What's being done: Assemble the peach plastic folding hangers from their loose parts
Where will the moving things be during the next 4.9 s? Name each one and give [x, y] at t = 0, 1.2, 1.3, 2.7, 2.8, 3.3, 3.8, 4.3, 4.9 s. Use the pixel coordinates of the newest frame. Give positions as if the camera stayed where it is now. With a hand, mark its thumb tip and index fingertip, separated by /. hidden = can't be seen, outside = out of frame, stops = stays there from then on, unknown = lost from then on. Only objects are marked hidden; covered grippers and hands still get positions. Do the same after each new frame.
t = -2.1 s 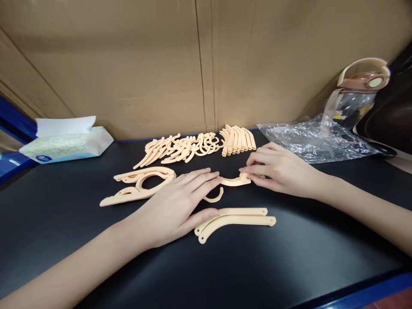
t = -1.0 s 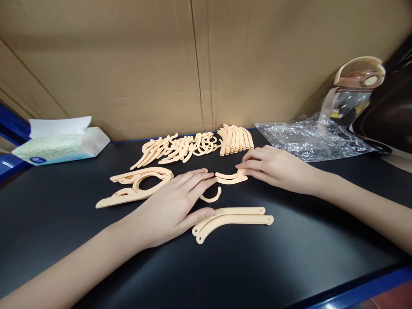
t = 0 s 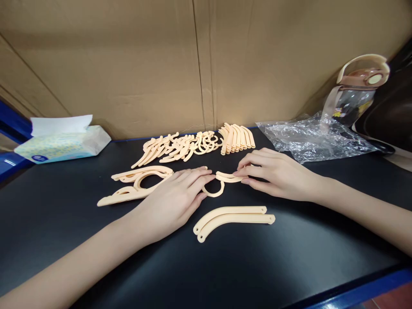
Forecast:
long curved peach hanger arm: [229, 209] [229, 209] [229, 209] [228, 209] [228, 206] [226, 201] [227, 202] [232, 207] [236, 212]
left hand: [205, 193]/[215, 178] [204, 195]/[193, 207] [204, 195]/[194, 207] [211, 213]/[187, 214] [210, 211]/[187, 213] [199, 211]/[188, 215] [194, 210]/[189, 217] [199, 208]/[193, 216] [201, 206]/[195, 216]
right hand: [244, 181]/[237, 178] [238, 193]/[252, 195] [238, 194]/[252, 195] [239, 211]/[248, 196] [238, 208]/[248, 197] [239, 202]/[249, 198] [240, 204]/[249, 198] [240, 210]/[248, 198] [238, 199]/[247, 196]

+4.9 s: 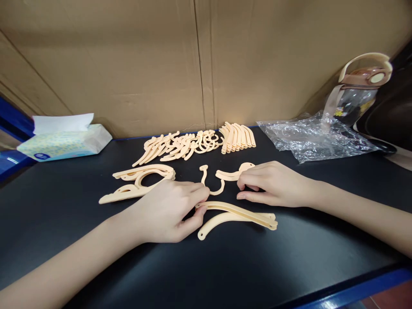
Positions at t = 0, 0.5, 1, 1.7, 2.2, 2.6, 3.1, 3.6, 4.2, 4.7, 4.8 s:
peach plastic hanger hook: [209, 191] [209, 191] [209, 191] [209, 191] [209, 191] [216, 193] [241, 209] [242, 207] stops
long curved peach hanger arm: [236, 209] [237, 212] [239, 212] [236, 222] [229, 228] [217, 229] [177, 213] [194, 199] [202, 208] stops
left hand: [202, 204]/[196, 214] [202, 203]/[196, 213] [203, 203]/[196, 213] [204, 190]/[202, 196] [206, 185]/[202, 197] [206, 181]/[203, 194] [206, 173]/[204, 189] [215, 203]/[211, 198] [222, 213]/[223, 207] [219, 210]/[214, 205] [220, 210]/[215, 205]
right hand: [239, 197]/[247, 194] [238, 197]/[249, 195] [238, 196]/[248, 194] [242, 211]/[246, 199] [241, 205]/[240, 195] [235, 207]/[225, 187] [239, 209]/[247, 198] [239, 197]/[243, 194] [236, 197]/[241, 192] [237, 200]/[237, 188] [239, 200]/[236, 186]

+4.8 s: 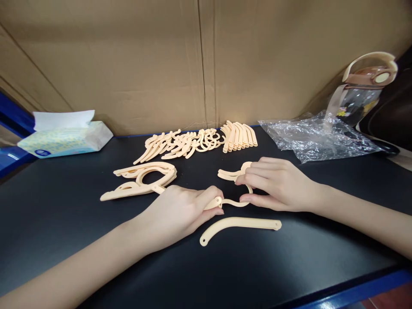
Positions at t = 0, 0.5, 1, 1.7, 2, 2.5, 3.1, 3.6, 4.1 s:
peach plastic hanger hook: [243, 204] [238, 190] [234, 177] [234, 181] [236, 185] [238, 189] stops
long curved peach hanger arm: [202, 204] [199, 197] [195, 192] [196, 195] [199, 200] [201, 204] stops
left hand: [222, 209]/[216, 203] [220, 198]/[214, 191] [221, 194]/[208, 186] [221, 196]/[209, 191] [222, 203]/[213, 198] [222, 209]/[213, 207] [222, 210]/[210, 209] stops
right hand: [241, 199]/[238, 185] [244, 192]/[235, 180] [246, 187]/[235, 177] [243, 193]/[229, 176] [242, 191]/[232, 181] [242, 192]/[237, 187] [241, 193]/[237, 188] stops

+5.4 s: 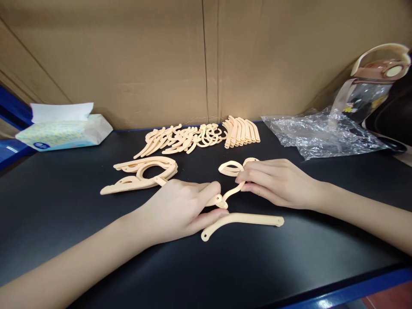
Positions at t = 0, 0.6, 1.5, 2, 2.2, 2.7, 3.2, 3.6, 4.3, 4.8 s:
left hand: [223, 209]/[209, 208] [224, 208]/[209, 208] [223, 207]/[207, 210] [222, 206]/[206, 210] [222, 206]/[207, 210] [223, 205]/[208, 209] [219, 202]/[208, 207] [222, 205]/[207, 209] [224, 211]/[207, 209] [216, 202]/[212, 204]
right hand: [244, 188]/[241, 184] [244, 187]/[240, 183] [243, 187]/[240, 184] [242, 188]/[239, 185] [242, 189]/[239, 184] [242, 188]/[239, 184] [242, 182]/[241, 181] [243, 188]/[245, 188] [241, 193]/[243, 197] [241, 192]/[244, 196]

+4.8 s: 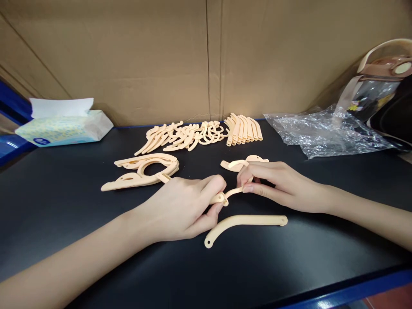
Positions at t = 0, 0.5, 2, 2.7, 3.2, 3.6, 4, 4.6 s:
peach plastic hanger hook: [245, 188] [245, 189] [246, 190] [244, 191] [250, 190] [265, 167] [261, 173] [252, 177]
long curved peach hanger arm: [205, 199] [198, 193] [204, 198] [198, 196] [205, 199] [204, 198] [205, 198] [206, 196]
left hand: [218, 200]/[214, 201] [228, 200]/[215, 200] [229, 208]/[211, 205] [229, 203]/[210, 206] [233, 212]/[211, 206] [227, 207]/[213, 203] [219, 199]/[218, 199] [230, 206]/[222, 200]
right hand: [244, 189]/[246, 194] [245, 191]/[248, 195] [244, 192]/[248, 195] [242, 193]/[245, 197] [247, 186]/[250, 194] [259, 161]/[260, 164] [252, 164]/[258, 167] [248, 186]/[248, 176]

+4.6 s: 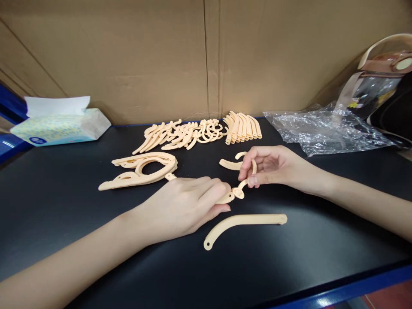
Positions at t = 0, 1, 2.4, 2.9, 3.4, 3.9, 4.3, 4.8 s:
peach plastic hanger hook: [250, 176] [245, 179] [240, 182] [242, 179] [243, 180] [246, 188] stops
long curved peach hanger arm: [205, 195] [195, 184] [188, 180] [189, 175] stops
left hand: [228, 206]/[221, 200] [224, 203]/[237, 190] [227, 201]/[232, 193] [228, 200]/[231, 193] [226, 197]/[229, 192] [228, 206]/[235, 202] [228, 206]/[235, 201] [230, 201]/[232, 198]
right hand: [247, 185]/[247, 174] [245, 185]/[242, 186] [240, 187]/[237, 192] [240, 184]/[238, 190] [240, 186]/[239, 191] [242, 193]/[240, 196] stops

